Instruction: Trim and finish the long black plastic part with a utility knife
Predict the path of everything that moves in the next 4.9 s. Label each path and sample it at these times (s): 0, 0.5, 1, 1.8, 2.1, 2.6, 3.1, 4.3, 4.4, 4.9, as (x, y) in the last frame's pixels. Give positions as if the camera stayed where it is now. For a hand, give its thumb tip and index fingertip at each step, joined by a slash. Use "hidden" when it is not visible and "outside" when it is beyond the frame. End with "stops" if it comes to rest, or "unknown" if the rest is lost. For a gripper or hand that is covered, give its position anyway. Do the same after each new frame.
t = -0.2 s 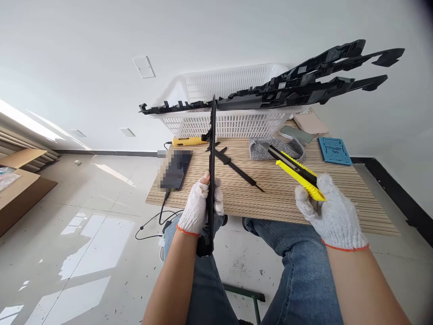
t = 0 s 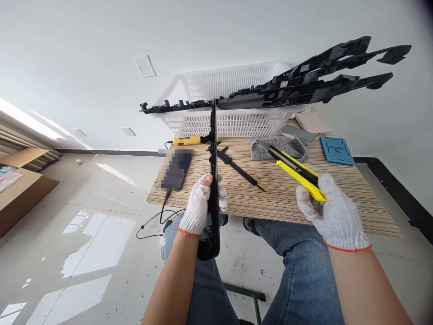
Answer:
yellow and black utility knife: (299, 173) (297, 174) (293, 174) (307, 164) (300, 168) (275, 187) (270, 204) (266, 193) (259, 204) (258, 199)
right hand: (317, 173)/(310, 179) (314, 172)/(304, 179) (308, 174)/(304, 178) (299, 180)/(299, 175) (285, 190)/(288, 180) (287, 211)/(274, 188) (268, 206)/(269, 209) (262, 197)/(261, 196) (258, 204)/(259, 201) (256, 203)/(256, 197)

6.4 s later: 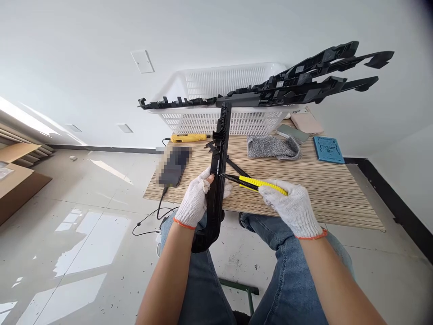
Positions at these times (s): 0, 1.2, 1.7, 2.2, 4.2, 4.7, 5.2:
yellow and black utility knife: (257, 184) (252, 192) (256, 188) (258, 186) (257, 172) stops
right hand: (256, 188)/(257, 187) (252, 195)/(253, 192) (253, 190)/(253, 189) (255, 190)/(253, 188) unknown

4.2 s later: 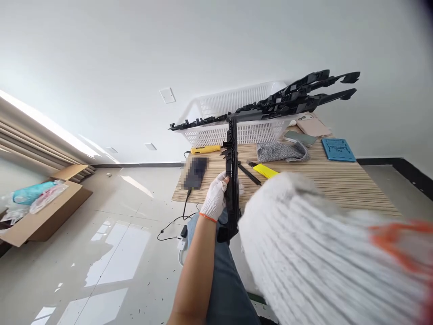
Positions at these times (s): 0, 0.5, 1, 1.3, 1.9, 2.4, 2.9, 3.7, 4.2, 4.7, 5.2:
long black plastic part: hidden (234, 181) (232, 182) (233, 183) (234, 179) (234, 179) (235, 179) (234, 179) (234, 177) (229, 180) (227, 193)
yellow and black utility knife: (267, 172) (267, 172) (267, 172) (265, 172) (273, 184) (268, 192) (265, 188) (275, 180) (273, 181) (274, 171) (272, 175)

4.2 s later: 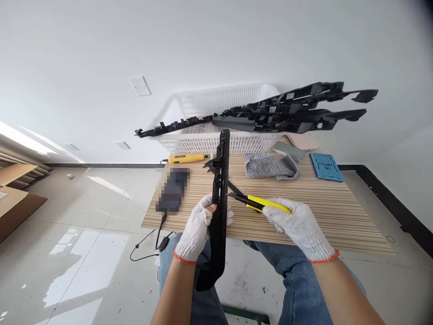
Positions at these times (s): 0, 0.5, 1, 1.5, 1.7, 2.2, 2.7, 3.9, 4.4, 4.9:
long black plastic part: (221, 206) (214, 211) (212, 229) (204, 229) (210, 231) (221, 238) (218, 237) (216, 248) (207, 236) (207, 239)
yellow and black utility knife: (264, 204) (263, 191) (262, 199) (262, 201) (262, 200) (264, 202) (259, 217) (251, 214) (252, 211) (254, 208)
left hand: (223, 203)/(221, 201) (217, 201)/(222, 203) (218, 204)/(213, 199) (199, 201)/(211, 207) (213, 206)/(214, 202) (232, 223)/(219, 209) (219, 204)/(220, 200) (216, 213)/(222, 203) (218, 221)/(221, 207) (219, 224)/(220, 198)
right hand: (258, 213)/(257, 209) (263, 194)/(265, 198) (260, 201)/(262, 205) (260, 203)/(261, 206) (260, 202)/(263, 206) (262, 204)/(268, 208) (257, 221)/(255, 215) (248, 217)/(247, 211) (251, 216)/(249, 209) (250, 213)/(250, 208)

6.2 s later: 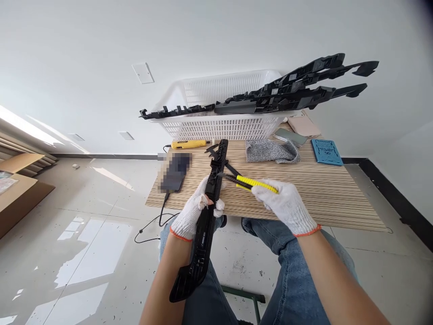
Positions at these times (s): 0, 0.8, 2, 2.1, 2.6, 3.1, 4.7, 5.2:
long black plastic part: (208, 213) (210, 207) (213, 209) (212, 211) (215, 207) (211, 204) (211, 204) (211, 208)
yellow and black utility knife: (253, 184) (252, 183) (247, 179) (245, 179) (247, 181) (246, 185) (250, 180) (255, 186)
left hand: (216, 196)/(218, 176) (217, 195)/(214, 174) (211, 184)/(217, 177) (211, 184)/(217, 178) (209, 185)/(213, 176) (206, 182)/(216, 175) (206, 166)/(216, 189) (210, 171)/(221, 187)
right hand: (247, 190)/(247, 188) (247, 190)/(247, 184) (245, 184)/(248, 183) (245, 184)/(248, 183) (246, 183)/(247, 182) (245, 185)/(248, 188) (252, 177)/(254, 189) (261, 183)/(266, 194)

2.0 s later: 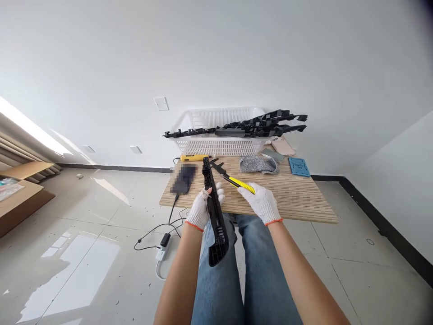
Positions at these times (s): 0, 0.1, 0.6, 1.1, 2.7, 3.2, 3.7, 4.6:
long black plastic part: (214, 208) (213, 209) (215, 206) (212, 205) (213, 200) (213, 204) (213, 204) (209, 193)
left hand: (213, 187)/(217, 183) (213, 187)/(217, 183) (211, 188)/(214, 182) (209, 186)/(217, 181) (210, 173)/(217, 191) (213, 176)/(220, 190) (208, 174)/(216, 188) (207, 173)/(212, 184)
right hand: (239, 188)/(241, 188) (239, 188)/(241, 189) (240, 188)/(241, 188) (239, 189)/(241, 193) (244, 182)/(246, 193) (250, 187)/(255, 197) (249, 185)/(251, 196) (243, 184)/(241, 191)

